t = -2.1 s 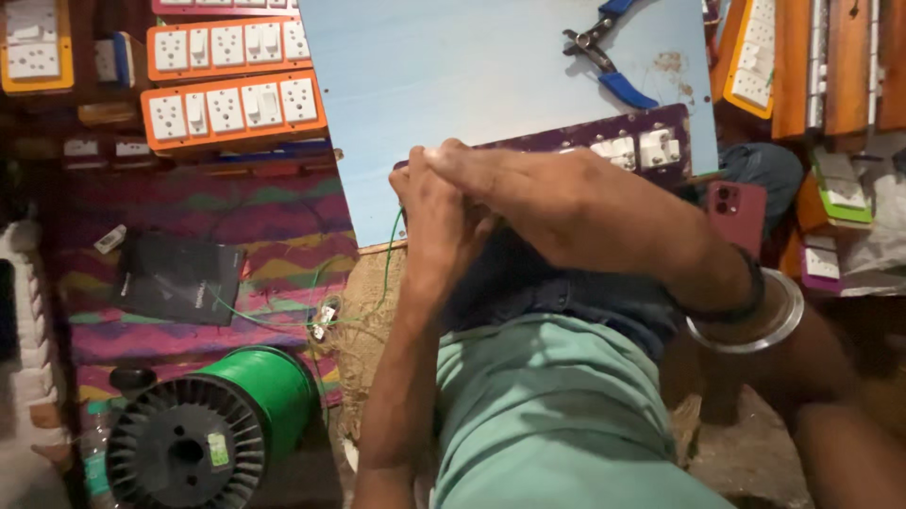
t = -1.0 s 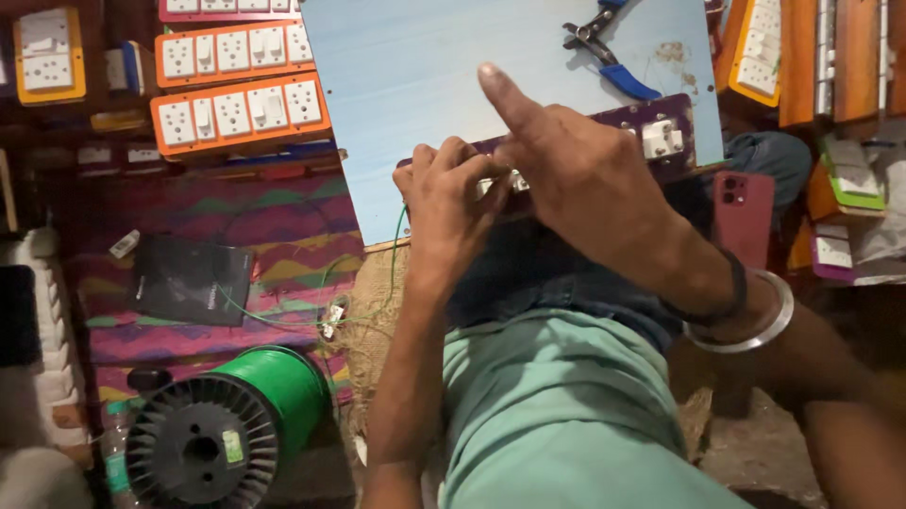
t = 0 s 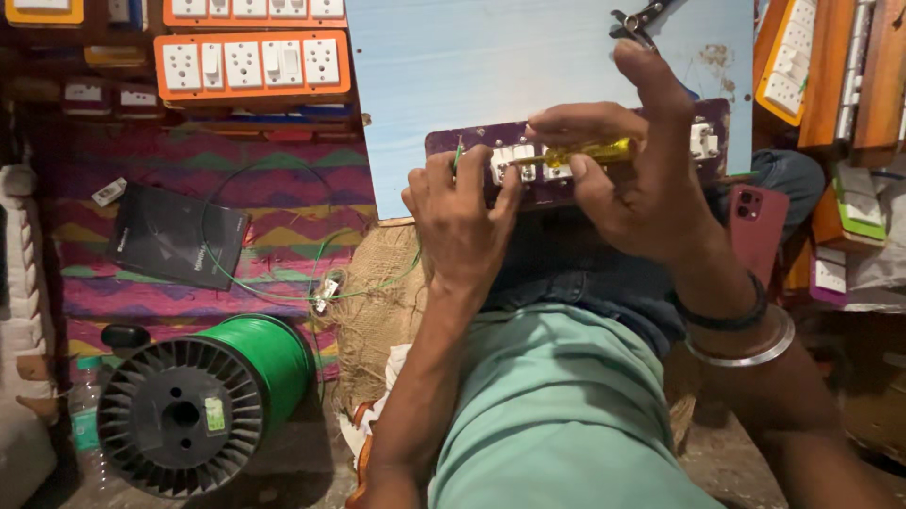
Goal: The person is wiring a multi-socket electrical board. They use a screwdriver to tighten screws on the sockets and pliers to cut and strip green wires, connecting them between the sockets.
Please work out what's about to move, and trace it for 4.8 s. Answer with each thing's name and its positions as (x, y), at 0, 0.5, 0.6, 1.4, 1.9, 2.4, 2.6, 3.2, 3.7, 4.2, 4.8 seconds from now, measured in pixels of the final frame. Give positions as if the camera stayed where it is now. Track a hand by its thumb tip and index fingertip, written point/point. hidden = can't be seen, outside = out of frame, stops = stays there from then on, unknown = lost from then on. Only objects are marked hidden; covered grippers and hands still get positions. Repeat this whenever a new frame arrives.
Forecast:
yellow-handled screwdriver: (573, 154) (569, 148) (562, 152) (523, 154) hidden hidden hidden (523, 168) (526, 170) (776, 132) (774, 169)
long green wire: (413, 266) (411, 266) (410, 267) (416, 268) (417, 269) (413, 281) (416, 276) (408, 285) (394, 294) (450, 277) (499, 242)
left hand: (512, 169)/(483, 150) (507, 170)/(486, 153) (507, 169)/(489, 155) (512, 171)/(498, 161) (515, 175)/(501, 164) (505, 178)/(493, 165) (503, 181)/(487, 165) (514, 184)/(484, 155) (439, 183)/(443, 161) (549, 200)/(570, 176) (680, 167)/(670, 162)
right hand: (584, 151)/(625, 47) (568, 145)/(616, 55) (560, 145)/(604, 58) (518, 182)/(476, 111) (526, 166)/(491, 80) (525, 179)/(472, 130) (519, 186)/(474, 129) (533, 165)/(492, 92) (547, 170)/(490, 102) (771, 133)/(812, 116) (774, 161)/(832, 166)

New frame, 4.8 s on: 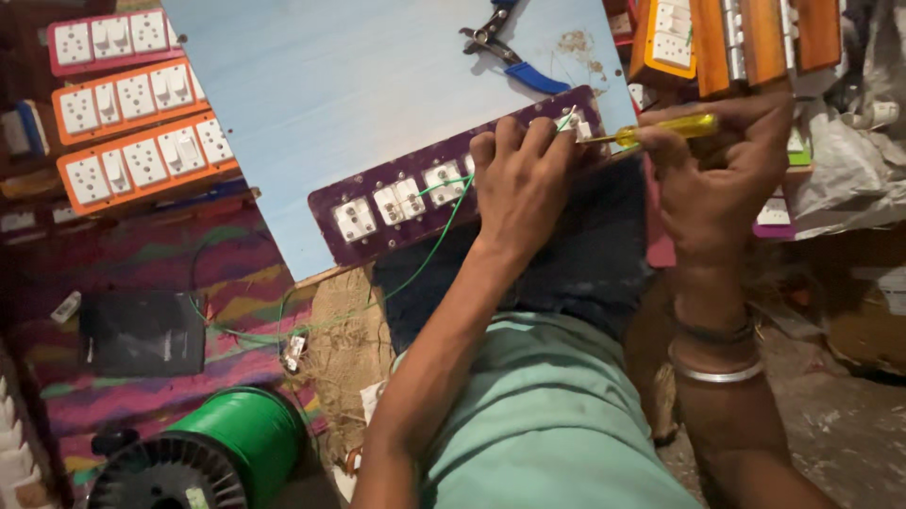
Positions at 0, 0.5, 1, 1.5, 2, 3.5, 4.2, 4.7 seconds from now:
yellow-handled screwdriver: (651, 133) (637, 121) (632, 132) (635, 122) (633, 129) (623, 128) (637, 117) (622, 129)
long green wire: (423, 264) (427, 260) (435, 274) (432, 257) (430, 264) (443, 259) stops
left hand: (576, 147)/(565, 145) (569, 154)/(575, 147) (557, 152)/(554, 124) (563, 215)/(559, 149) (551, 181)/(560, 147) (557, 152)/(558, 146) (571, 148)/(573, 141) (574, 150)/(576, 143)
right hand: (647, 126)/(707, 116) (610, 126)/(653, 90) (618, 153)/(633, 107) (619, 147)/(641, 83) (640, 116)/(659, 80) (640, 114)/(650, 90) (622, 117)/(649, 73) (623, 122)/(599, 68)

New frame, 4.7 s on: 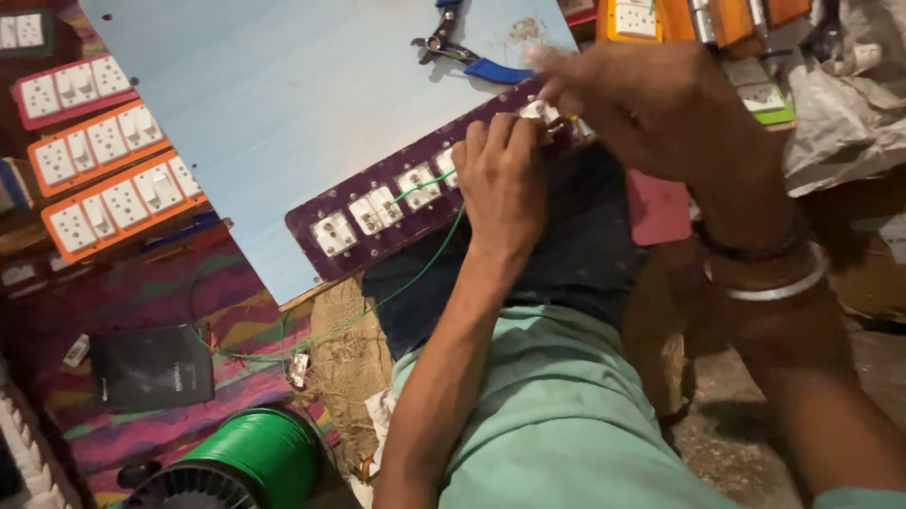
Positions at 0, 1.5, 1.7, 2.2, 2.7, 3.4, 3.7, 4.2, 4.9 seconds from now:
yellow-handled screwdriver: (569, 116) (557, 120) (556, 124) (555, 117) (559, 116) (568, 88) (438, 59) (432, 126) (432, 126)
blue-handled wire cutter pliers: (452, 48) (452, 48) (452, 48) (452, 48) (452, 48) (452, 48) (452, 48) outside (549, 199)
long green wire: (422, 270) (416, 272) (418, 275) (416, 275) (411, 281) (392, 269) (393, 270) (397, 278) (401, 280)
left hand: (539, 139)/(540, 132) (528, 141)/(532, 132) (529, 142)/(531, 133) (533, 144)/(533, 129) (524, 154)/(517, 129) (493, 200)/(487, 172) (520, 215)/(504, 151) (514, 206)/(494, 154) (485, 181)/(495, 149)
right hand: (572, 108)/(533, 58) (576, 97)/(557, 17) (570, 111)/(544, 25) (568, 109)/(547, 16) (576, 79)/outside (553, 90)/(558, 46) (460, 22)/(458, 7) (463, 63)/outside (554, 234)/(531, 205)

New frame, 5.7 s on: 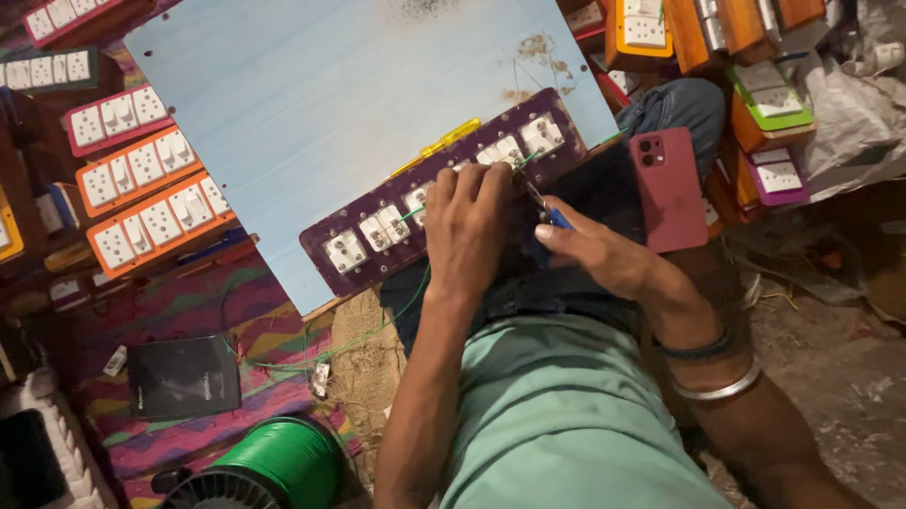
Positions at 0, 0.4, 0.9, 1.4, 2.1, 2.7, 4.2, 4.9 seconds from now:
yellow-handled screwdriver: (437, 144) (437, 144) (437, 144) (437, 144) (437, 144) (437, 144) (439, 133) (661, 107)
blue-handled wire cutter pliers: (546, 209) (552, 209) (564, 229) (627, 161) (600, 176) (591, 177) (428, 109) (428, 109)
long green wire: (416, 294) (419, 295) (402, 318) (387, 324) (422, 268) (426, 270) (384, 306) (398, 284)
left hand: (498, 195)/(504, 170) (506, 185)/(508, 170) (513, 207)/(509, 192) (441, 160)/(406, 139) (546, 144)/(542, 128) (545, 149)/(541, 141) (440, 169)/(409, 145) (520, 171)/(480, 157)
right hand: (547, 229)/(540, 201) (540, 233)/(529, 205) (550, 247)/(542, 181) (598, 184)/(614, 121) (584, 193)/(595, 129) (587, 195)/(590, 147) (437, 144)/(426, 129) (626, 98)/(644, 95)

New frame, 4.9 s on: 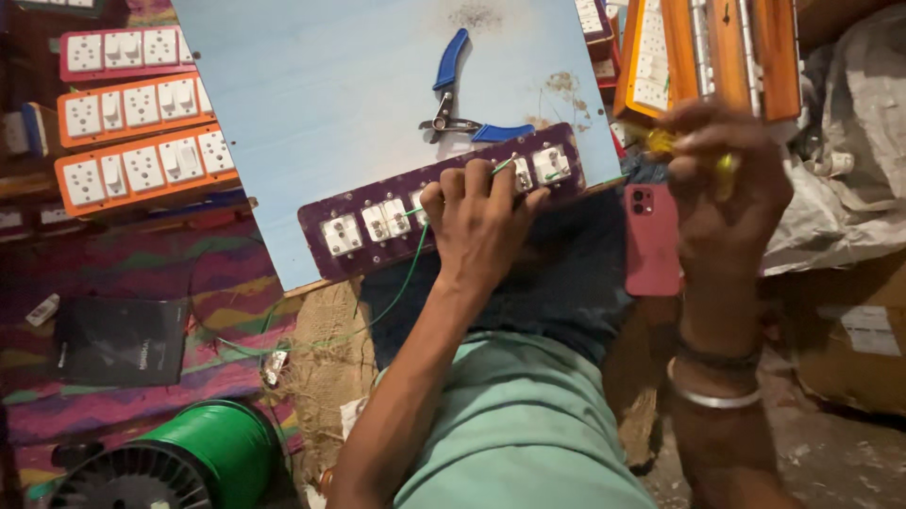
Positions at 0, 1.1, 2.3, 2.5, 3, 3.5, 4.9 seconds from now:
yellow-handled screwdriver: (694, 156) (610, 183) (587, 185) (576, 185) (567, 180) (580, 182) (579, 177)
left hand: (541, 193)/(507, 173) (537, 186)/(529, 182) (499, 182)/(498, 165) (496, 184)/(497, 162) (494, 182)/(494, 163) (496, 183)/(497, 161) (499, 176)/(495, 171)
right hand: (668, 142)/(680, 143) (572, 177)/(571, 166) (551, 192)/(547, 176) (546, 193)/(547, 176) (542, 191)/(541, 175) (550, 186)/(544, 164) (535, 165)/(541, 154)

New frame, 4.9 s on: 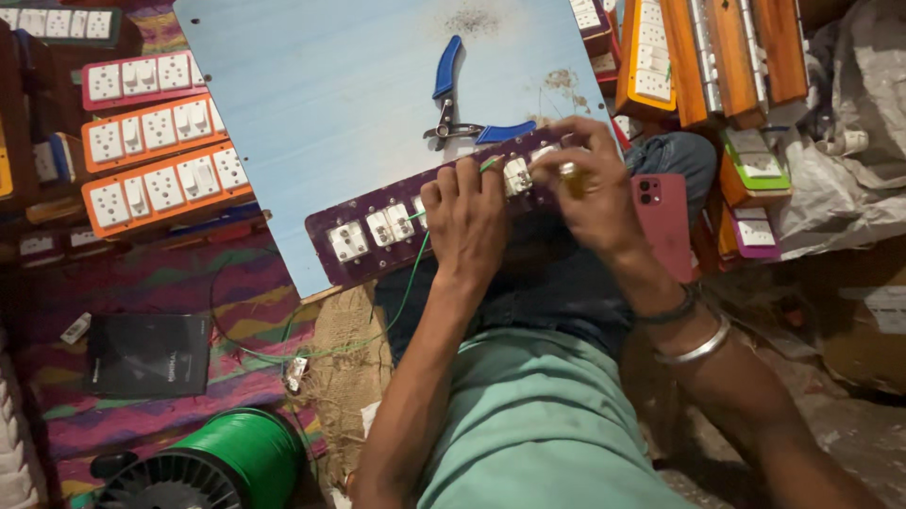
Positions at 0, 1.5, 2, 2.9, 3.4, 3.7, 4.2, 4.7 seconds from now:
yellow-handled screwdriver: (569, 174) (583, 165) (552, 170) (558, 153) (545, 169) (568, 157) (567, 174) (536, 170)
left hand: (495, 176)/(491, 172) (534, 181)/(496, 174) (521, 191)/(518, 183) (517, 195)/(513, 183) (496, 209)/(477, 174) (491, 201)/(483, 176) (516, 187)/(467, 164) (511, 195)/(474, 172)
right hand: (529, 163)/(534, 152) (584, 174)/(593, 118) (547, 162)/(533, 86) (540, 172)/(529, 86) (543, 162)/(551, 66) (552, 146)/(585, 71) (566, 175)/(608, 115) (525, 184)/(540, 126)

